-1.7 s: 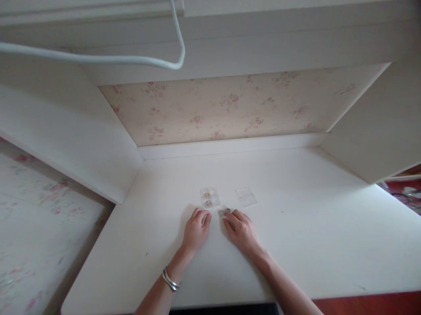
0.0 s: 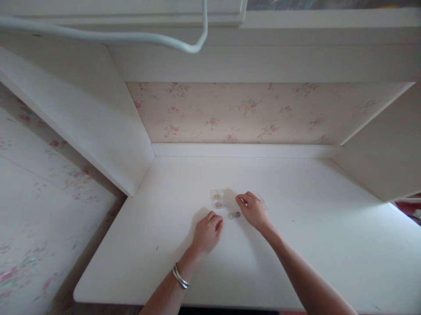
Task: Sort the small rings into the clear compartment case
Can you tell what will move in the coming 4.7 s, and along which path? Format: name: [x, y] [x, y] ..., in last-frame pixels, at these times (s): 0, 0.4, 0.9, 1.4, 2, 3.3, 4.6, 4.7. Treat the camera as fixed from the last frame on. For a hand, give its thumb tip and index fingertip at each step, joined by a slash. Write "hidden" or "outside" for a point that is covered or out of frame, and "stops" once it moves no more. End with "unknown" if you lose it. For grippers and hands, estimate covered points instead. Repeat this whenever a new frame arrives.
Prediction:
small light green ring: [232, 216] [232, 216] [233, 215] [229, 204] [227, 214] stops
left hand: [221, 222]/[224, 224] [229, 222]/[231, 219] [231, 217]/[231, 219] [227, 205]/[229, 205] [219, 210]/[222, 207] [240, 221]/[241, 219] [231, 205]/[231, 207] [227, 202]/[228, 204]
right hand: [239, 197]/[236, 200] [246, 213]/[242, 214] [246, 214]/[242, 214] [237, 224]/[233, 225] [236, 221]/[233, 225] [254, 215]/[249, 216] [247, 221]/[242, 219] [245, 222]/[239, 217]

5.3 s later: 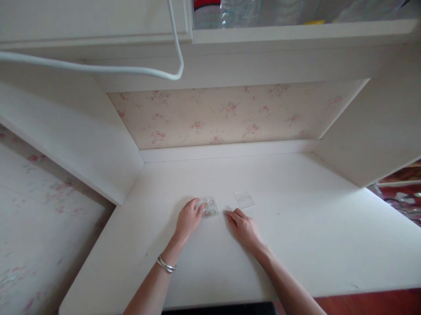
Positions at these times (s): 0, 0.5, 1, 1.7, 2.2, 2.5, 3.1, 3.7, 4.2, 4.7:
small purple ring: [226, 213] [226, 211] [227, 212] [213, 208] stops
small teal green ring: hidden hidden hidden hidden [225, 213] [227, 213] [227, 213] [215, 217] stops
left hand: [202, 205]/[200, 199] [202, 211]/[202, 205] [201, 217]/[203, 211] [198, 215]/[202, 214] [204, 218]/[207, 217] [225, 217]/[226, 217] [225, 214]/[228, 216] [213, 208]/[215, 211] [200, 217]/[202, 218] [200, 223]/[203, 224]
right hand: [230, 216]/[226, 216] [230, 216]/[226, 216] [232, 214]/[229, 214] [219, 206]/[217, 207] [238, 210]/[236, 212] [239, 210]/[236, 212] [238, 212]/[234, 213] [231, 218]/[228, 218] [234, 215]/[230, 215] [216, 207]/[213, 208]

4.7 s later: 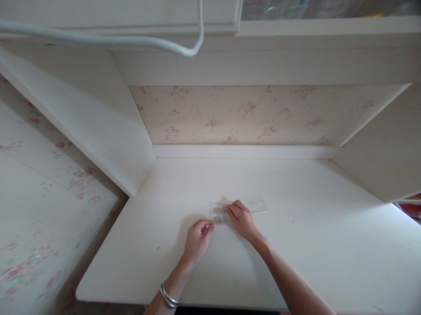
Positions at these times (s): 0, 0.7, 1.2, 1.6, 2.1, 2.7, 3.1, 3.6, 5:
clear plastic case lid: [256, 203] [256, 203] [256, 203] [256, 203] [256, 203] [254, 200] [251, 202] [223, 213] [220, 212]
left hand: [213, 223]/[215, 224] [242, 224]/[242, 226] [237, 221]/[242, 223] [229, 210]/[231, 212] [218, 206]/[219, 207] [209, 218]/[210, 221] [211, 221]/[212, 222] [219, 228]/[217, 215] [214, 223]/[217, 216]
right hand: [230, 208]/[226, 209] [256, 213]/[252, 213] [258, 213]/[253, 213] [257, 213]/[252, 213] [256, 212]/[256, 207] [259, 204]/[257, 204] [260, 202]/[255, 203] [235, 215]/[233, 210] [229, 214]/[227, 211]

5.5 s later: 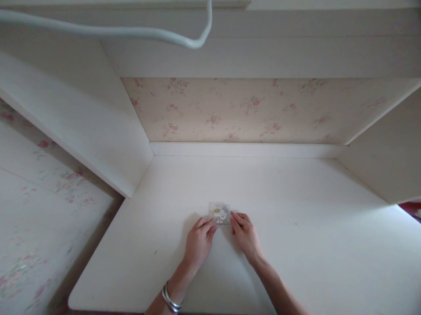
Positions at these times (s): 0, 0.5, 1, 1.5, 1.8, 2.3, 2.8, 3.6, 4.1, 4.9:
left hand: [215, 226]/[217, 219] [215, 226]/[218, 222] [216, 224]/[219, 224] [216, 224]/[218, 223] [216, 224]/[219, 224] [215, 223]/[218, 222] [215, 223]/[218, 224] [212, 208]/[213, 206] [211, 209]/[213, 209] [211, 209]/[213, 211]
right hand: [231, 217]/[228, 212] [231, 218]/[228, 213] [230, 222]/[228, 213] [229, 224]/[228, 214] [228, 224]/[228, 215] [230, 224]/[229, 216] [232, 222]/[229, 216] [231, 221]/[227, 218] [231, 221]/[225, 218] [227, 225]/[226, 217]

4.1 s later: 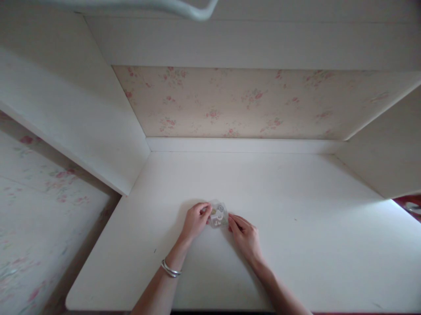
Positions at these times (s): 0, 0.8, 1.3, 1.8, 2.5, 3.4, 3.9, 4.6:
clear compartment case: [217, 215] [217, 215] [216, 216] [218, 213] [220, 213] [220, 214] [222, 214] [220, 223]
left hand: [211, 206]/[213, 206] [211, 206]/[213, 208] [210, 206]/[212, 211] [210, 206]/[212, 205] [218, 228]/[216, 202] [218, 225]/[218, 204] [216, 218]/[217, 206] [217, 214]/[220, 214]
right hand: [231, 218]/[226, 215] [227, 223]/[227, 214] [228, 222]/[225, 216] [224, 226]/[224, 215] [226, 225]/[227, 213] [230, 222]/[227, 213] [232, 217]/[229, 210] [230, 216]/[226, 214]

